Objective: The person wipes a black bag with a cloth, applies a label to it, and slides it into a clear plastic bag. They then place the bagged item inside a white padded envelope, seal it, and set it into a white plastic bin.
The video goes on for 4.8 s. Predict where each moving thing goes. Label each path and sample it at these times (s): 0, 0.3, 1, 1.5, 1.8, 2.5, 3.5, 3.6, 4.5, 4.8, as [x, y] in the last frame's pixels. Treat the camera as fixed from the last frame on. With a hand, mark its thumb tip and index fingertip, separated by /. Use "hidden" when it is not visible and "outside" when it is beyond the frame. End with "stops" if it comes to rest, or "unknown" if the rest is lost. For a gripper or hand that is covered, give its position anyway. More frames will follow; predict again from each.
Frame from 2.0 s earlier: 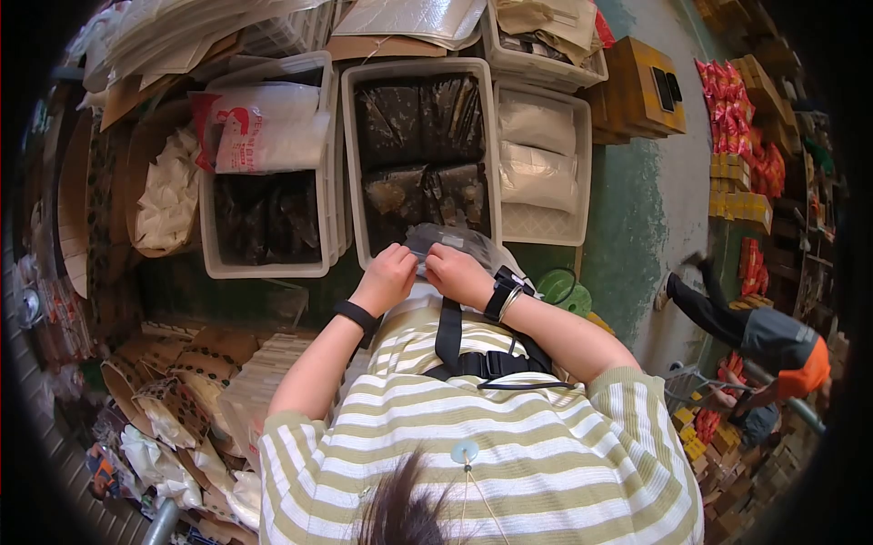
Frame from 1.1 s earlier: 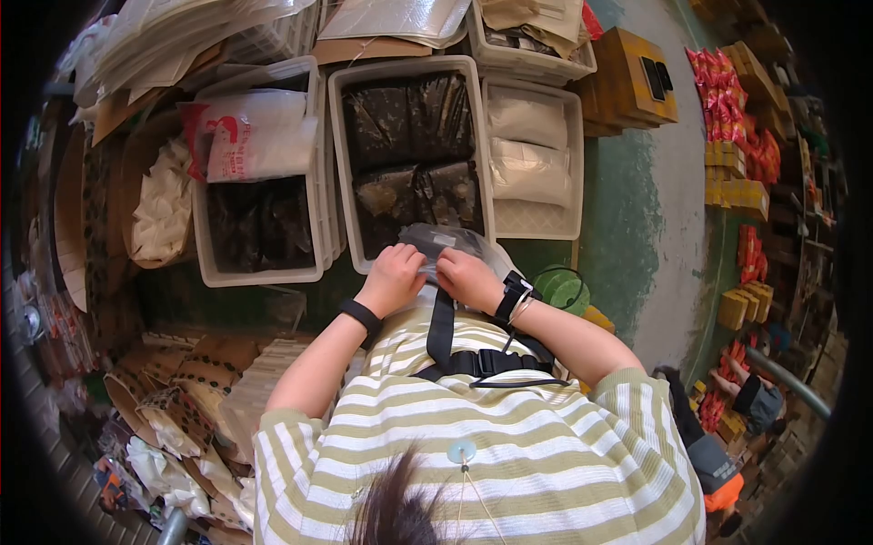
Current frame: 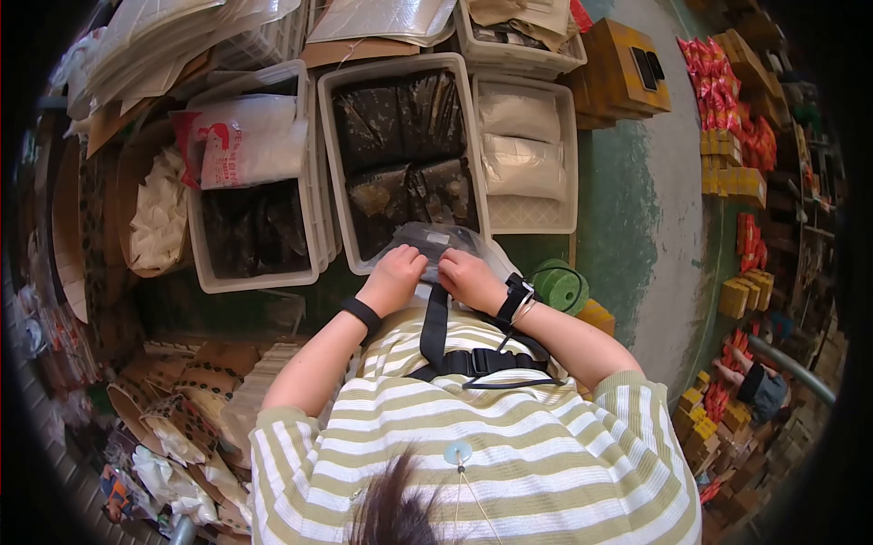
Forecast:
left hand: [420, 274]/[420, 269] [410, 271]/[411, 267] [422, 271]/[423, 269] [429, 273]/[430, 268] [438, 274]/[438, 268] [448, 275]/[451, 269] [465, 275]/[467, 268] [467, 274]/[468, 267] [478, 273]/[479, 269] [483, 272]/[484, 269]
right hand: [442, 276]/[445, 274] [442, 279]/[443, 273] [440, 279]/[443, 276] [452, 278]/[455, 275] [459, 278]/[462, 275] [475, 279]/[477, 276] [482, 277]/[484, 273] [480, 276]/[482, 273] [500, 278]/[503, 277] [505, 278]/[509, 277]

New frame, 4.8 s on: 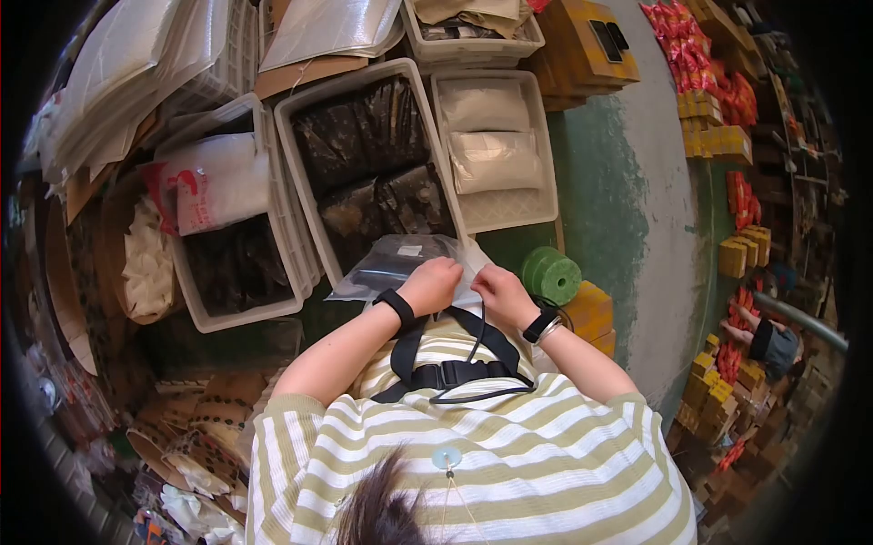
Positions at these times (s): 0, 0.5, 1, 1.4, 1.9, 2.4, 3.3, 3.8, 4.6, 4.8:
black item in clear plastic bag: [400, 260] [404, 259] [408, 260] [405, 265] [393, 260] [405, 255] [411, 252] [397, 188] [387, 172] [376, 147]
white padded envelope: [333, 26] [333, 26] [333, 26] [333, 26] [333, 26] [333, 26] [333, 26] [333, 26] [324, 26] [347, 53]
left hand: [453, 283]/[454, 280] [464, 283]/[462, 280] [412, 291]/[417, 287] [356, 300]/[351, 298] [322, 293]/[322, 292] [377, 262]/[375, 284] [394, 270]/[373, 285] [391, 217]/[376, 229] [386, 193]/[382, 189] [343, 159]/[345, 158]
right hand: [475, 287]/[479, 285] [480, 282]/[485, 280] [480, 286]/[486, 284] [488, 295]/[494, 294] [483, 294]/[482, 289] [447, 263]/[454, 275] [420, 240]/[442, 237] [420, 198]/[428, 173] [364, 33]/[364, 36] [388, 73]/[385, 76]

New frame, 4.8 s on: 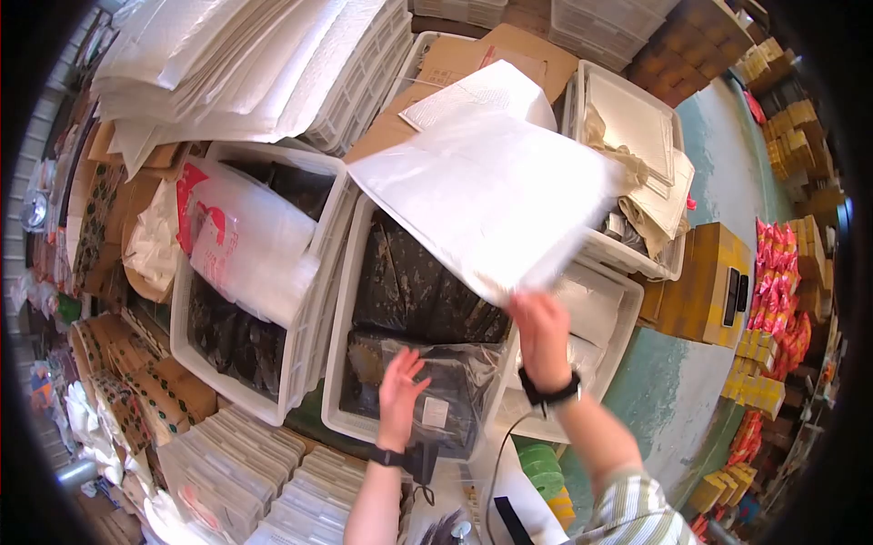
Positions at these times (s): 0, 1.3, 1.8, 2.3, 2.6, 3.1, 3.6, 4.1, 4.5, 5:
black item in clear plastic bag: [443, 395] [443, 395] [443, 395] [441, 406] [436, 402] [433, 395] [493, 400] [494, 402] stops
white padded envelope: [484, 198] [373, 357] [343, 365] [329, 374] [330, 373] [332, 369] [384, 372] [380, 378] [366, 323] [439, 252]
left hand: [402, 374]/[406, 349] [399, 437]/[353, 400] [340, 400]/[332, 389] [371, 415]/[359, 408] [379, 417]/[366, 399] [374, 424]/[381, 421] [423, 441]/[427, 438] [438, 455]/[435, 446] [334, 371]/[325, 356] [430, 327]/[450, 303]
right hand: [523, 300]/[517, 299] [425, 453]/[426, 442] [492, 390]/[500, 380] [461, 344]/[478, 349] [485, 350]/[475, 354] [453, 410]/[472, 387] [508, 427]/[528, 405] [522, 418]/[522, 402] stops

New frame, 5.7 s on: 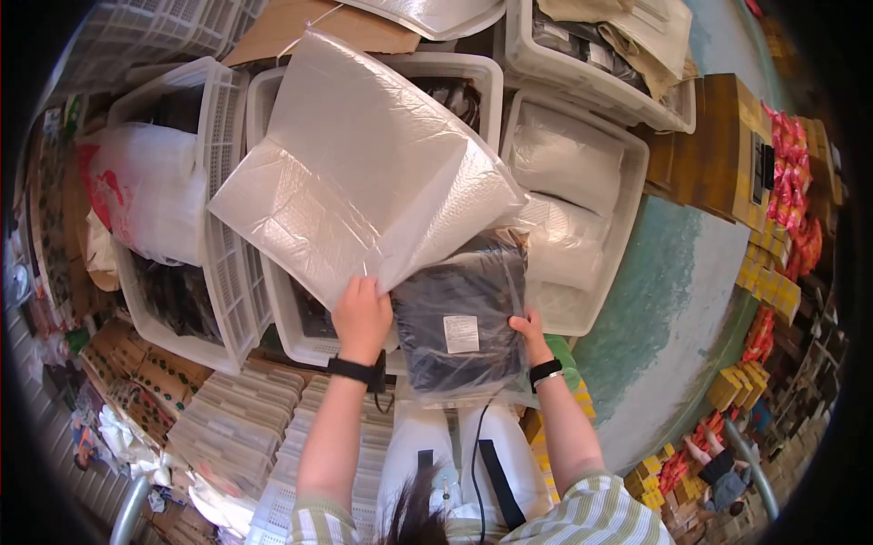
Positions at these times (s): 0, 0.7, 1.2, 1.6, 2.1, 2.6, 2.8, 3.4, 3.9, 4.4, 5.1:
black item in clear plastic bag: [460, 317] [463, 322] [469, 328] [466, 326] [464, 321] [452, 307] [438, 304] [417, 300] [408, 300] [431, 292] [443, 295]
white padded envelope: [362, 170] [369, 184] [356, 228] [352, 230] [341, 239] [338, 248] [334, 231] [324, 231] [322, 231] [332, 245] [329, 244]
left hand: [382, 293]/[376, 284] [392, 320]/[399, 317] [396, 370]/[407, 366] [395, 370]/[408, 365] [392, 384]/[407, 382] [408, 390]/[413, 392] [379, 371]/[373, 365] [366, 351]/[357, 339] [355, 335]/[344, 331] [403, 375]/[398, 373] [354, 332]/[383, 315]
right hand: [511, 318]/[507, 301] [508, 325]/[505, 307] [516, 323]/[501, 321] [498, 339]/[501, 315] [505, 326]/[514, 292] [488, 311]/[505, 283] [457, 322]/[474, 289] [426, 302]/[442, 280] [416, 303]/[438, 281] [417, 307]/[433, 291] [380, 207]/[416, 191]

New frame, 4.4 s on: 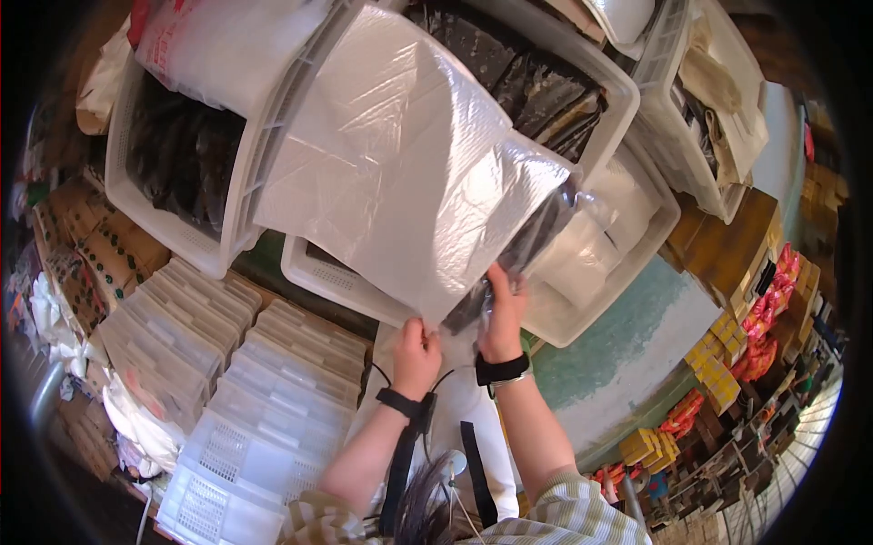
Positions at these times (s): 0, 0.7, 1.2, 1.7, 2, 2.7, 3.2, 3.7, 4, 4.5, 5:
black item in clear plastic bag: [511, 259] [512, 265] [457, 346] hidden hidden hidden hidden hidden hidden hidden hidden
white padded envelope: [406, 166] [408, 164] [424, 236] [450, 399] [436, 461] [395, 408] [387, 421] [358, 415] [343, 402] [310, 407] outside
left hand: [433, 334]/[427, 330] [390, 270]/[420, 262] [376, 307]/[398, 304] [354, 434]/[368, 432] [325, 490]/[330, 458] [284, 441]/[289, 425] [265, 458]/[269, 444] [231, 448]/[232, 441] [214, 446]/[217, 437] [208, 449]/[216, 443] outside
right hand: [495, 268]/[504, 258] [506, 153]/[526, 156] [519, 245]/[530, 249] [550, 444]/[537, 436] [551, 486]/[539, 479] [499, 495]/[487, 478] [509, 486]/[510, 484] [476, 506]/[481, 480] [485, 483]/[494, 476] [212, 452]/[211, 445] unknown

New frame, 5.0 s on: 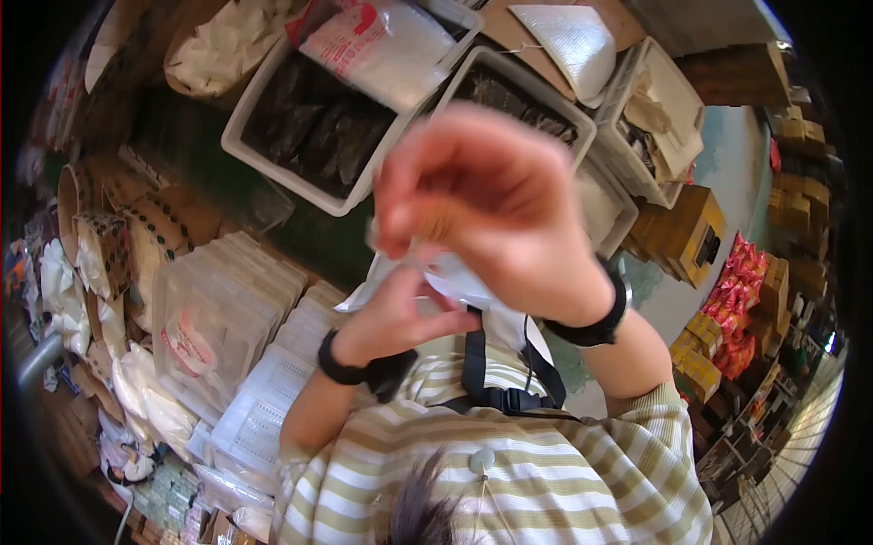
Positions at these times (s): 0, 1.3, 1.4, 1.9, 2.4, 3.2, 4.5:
white padded envelope: [443, 286] [455, 272] [459, 272] [476, 280] [472, 283] [470, 289] [447, 287]
left hand: [468, 325]/[464, 250] [371, 285]/[378, 267] [369, 289]/[372, 268] [380, 324]/[379, 298] [434, 346]/[439, 343] [434, 353]/[438, 349] [323, 278]/[335, 246]
right hand: [384, 228]/[389, 201] [527, 340]/[528, 315] [525, 346]/[527, 322] [524, 359]/[520, 351] [522, 360]/[519, 352] [524, 366]/[519, 356] [512, 323]/[506, 308]

